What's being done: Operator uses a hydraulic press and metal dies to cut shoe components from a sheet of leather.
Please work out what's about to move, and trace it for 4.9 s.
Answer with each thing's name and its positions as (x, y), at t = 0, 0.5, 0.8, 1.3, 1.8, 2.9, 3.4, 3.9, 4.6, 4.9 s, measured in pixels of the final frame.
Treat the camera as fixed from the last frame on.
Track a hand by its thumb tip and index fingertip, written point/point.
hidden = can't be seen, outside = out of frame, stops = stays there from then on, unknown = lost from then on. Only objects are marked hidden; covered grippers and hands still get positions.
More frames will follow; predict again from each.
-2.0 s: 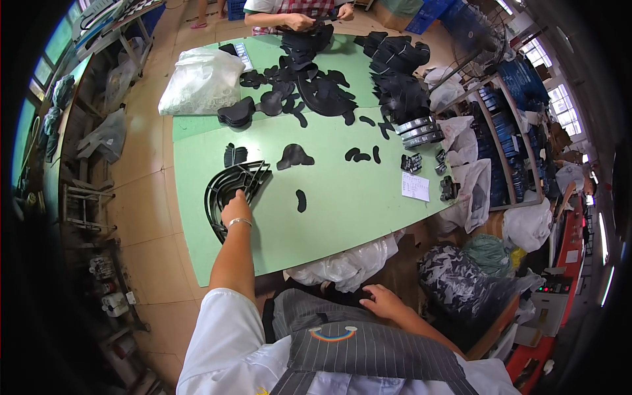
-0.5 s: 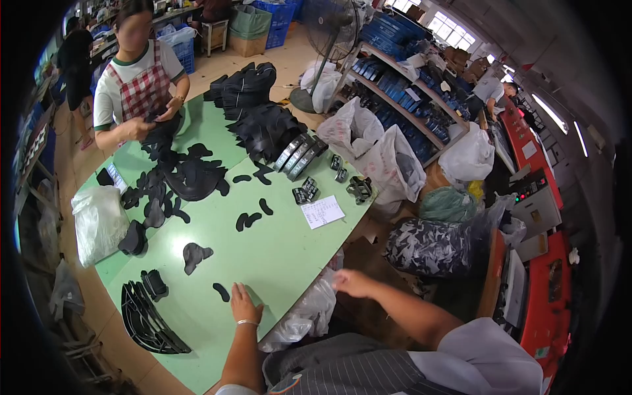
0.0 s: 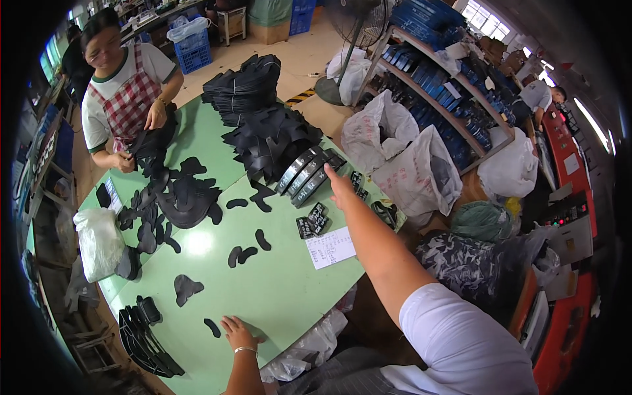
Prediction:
large curved metal cutting die: (318, 179) (344, 186) (396, 294) outside outside outside outside outside outside outside
left hand: (262, 341)/(231, 317) (260, 341)/(229, 316) (257, 336)/(226, 309) outside/(360, 379) outside outside outside outside outside outside
right hand: (324, 167)/(338, 176) (352, 176)/(350, 176) (398, 296)/(397, 291) outside outside unknown

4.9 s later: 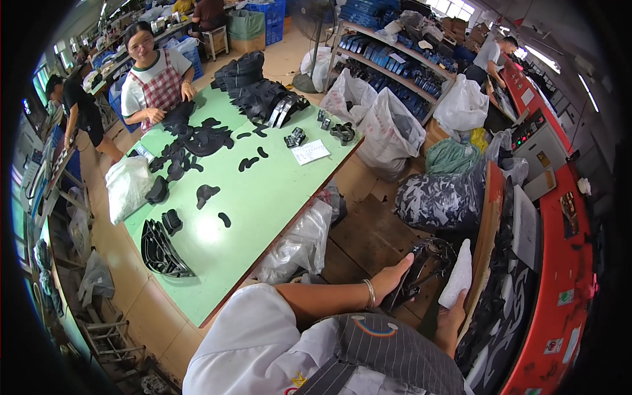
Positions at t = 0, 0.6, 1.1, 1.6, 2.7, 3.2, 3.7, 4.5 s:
large curved metal cutting die: (421, 272) (417, 260) (411, 244) (447, 220) (491, 374) (486, 333) (485, 335) (499, 344)
stack of white cut pieces: (457, 276) (451, 268) (436, 271) (474, 267) hidden hidden hidden hidden
left hand: (410, 254)/(417, 278) (407, 241)/(413, 267) (402, 223)/(407, 250) (440, 202)/(437, 221) (508, 344)/(509, 346) (497, 311)/(507, 319) (494, 308)/(500, 310) (505, 314)/(509, 315)
right hand: (464, 288)/(453, 286) (457, 285)/(443, 283) (439, 286)/(429, 280) (482, 293)/(472, 296) (503, 355)/(506, 346) (487, 340)/(485, 335) (490, 328)/(495, 325) (495, 360)/(491, 363)

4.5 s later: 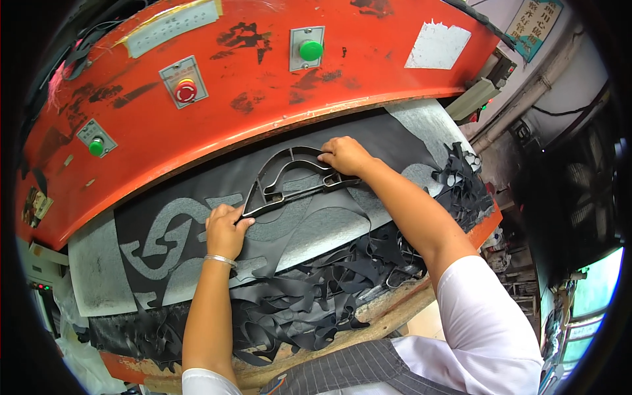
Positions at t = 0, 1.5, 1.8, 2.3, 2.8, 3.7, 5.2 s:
large curved metal cutting die: (296, 179) (317, 184) (317, 184) (317, 184) (317, 184) (313, 179) (374, 159)
left hand: (250, 223)/(242, 207) (211, 226)/(201, 214) (86, 263)/(99, 260) (315, 368)/(308, 365) (312, 357)/(304, 360) (264, 188)/(266, 178) (362, 193)/(354, 186)
right hand: (320, 156)/(323, 153) (361, 192)/(369, 155) (376, 153)/(390, 131) (358, 359)/(356, 340) (365, 341)/(363, 324) (383, 268)/(378, 257) (404, 180)/(403, 158)

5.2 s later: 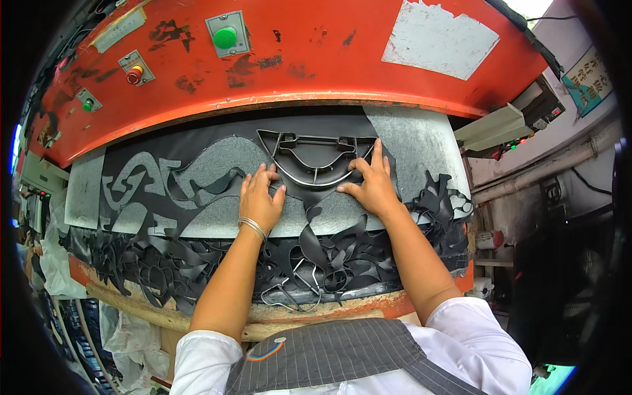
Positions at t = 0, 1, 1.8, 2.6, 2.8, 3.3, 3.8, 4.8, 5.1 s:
large curved metal cutting die: (316, 158) hidden hidden (306, 158) (346, 132) (377, 277) (390, 288) stops
left hand: (281, 189)/(274, 179) (73, 174)/(57, 173) (251, 318)/(249, 311) (300, 209)/(301, 188) (299, 218)/(301, 198) (270, 306)/(266, 271) (281, 313)/(274, 287) (277, 324)/(264, 297) (274, 331)/(261, 311)
right hand: (340, 192)/(351, 168) (183, 147)/(214, 130) (306, 323)/(313, 308) (276, 154)/(276, 153) (341, 103)/(337, 99) (407, 266)/(411, 262) (323, 316)/(318, 300) (182, 107)/(190, 79) (225, 286)/(218, 271)

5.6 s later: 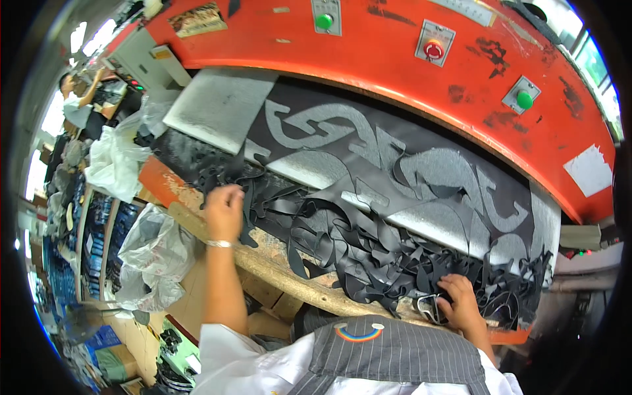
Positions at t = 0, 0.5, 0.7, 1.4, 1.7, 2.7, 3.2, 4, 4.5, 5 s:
small kidney-shaped metal cutting die: hidden (215, 172) (206, 183) (269, 201) (242, 124) (229, 117) (237, 114) (247, 110) (346, 140) (348, 139)
left hand: (239, 194)/(235, 190) (230, 183)/(215, 165) (216, 193)/(200, 176) (265, 197)/(277, 193) (235, 133)/(233, 110) (349, 89)/(343, 98) (212, 220)/(209, 225) (228, 133)/(221, 106) (284, 138)/(293, 123) (311, 141)/(323, 130)
right hand: (439, 303)/(441, 284) (432, 297)/(434, 276) (433, 301)/(439, 277) (281, 220)/(273, 185) (247, 141)/(255, 124) (573, 173)/(574, 192) (528, 161)/(537, 158) (236, 118)/(252, 111) (336, 147)/(351, 129) (349, 151)/(355, 136)

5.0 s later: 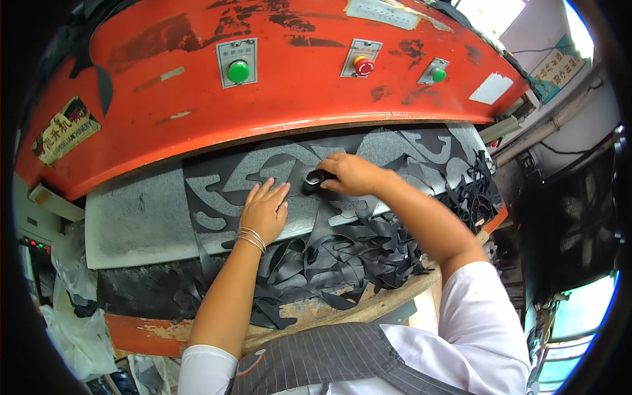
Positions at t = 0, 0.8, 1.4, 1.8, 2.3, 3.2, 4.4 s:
small kidney-shaped metal cutting die: (317, 180) (306, 185) (300, 181) (296, 178) (291, 174) (336, 181) hidden
left hand: (283, 203)/(286, 186) (280, 203)/(276, 177) (272, 246)/(263, 254) (290, 338)/(285, 336) (290, 269)/(284, 259) (322, 209)/(321, 189) (340, 279)/(329, 294)
right hand: (327, 190)/(321, 173) (314, 202)/(324, 160) (473, 125)/(483, 116) (266, 282)/(262, 261) (282, 188)/(297, 168) (345, 193)/(344, 174) (459, 158)/(478, 138)

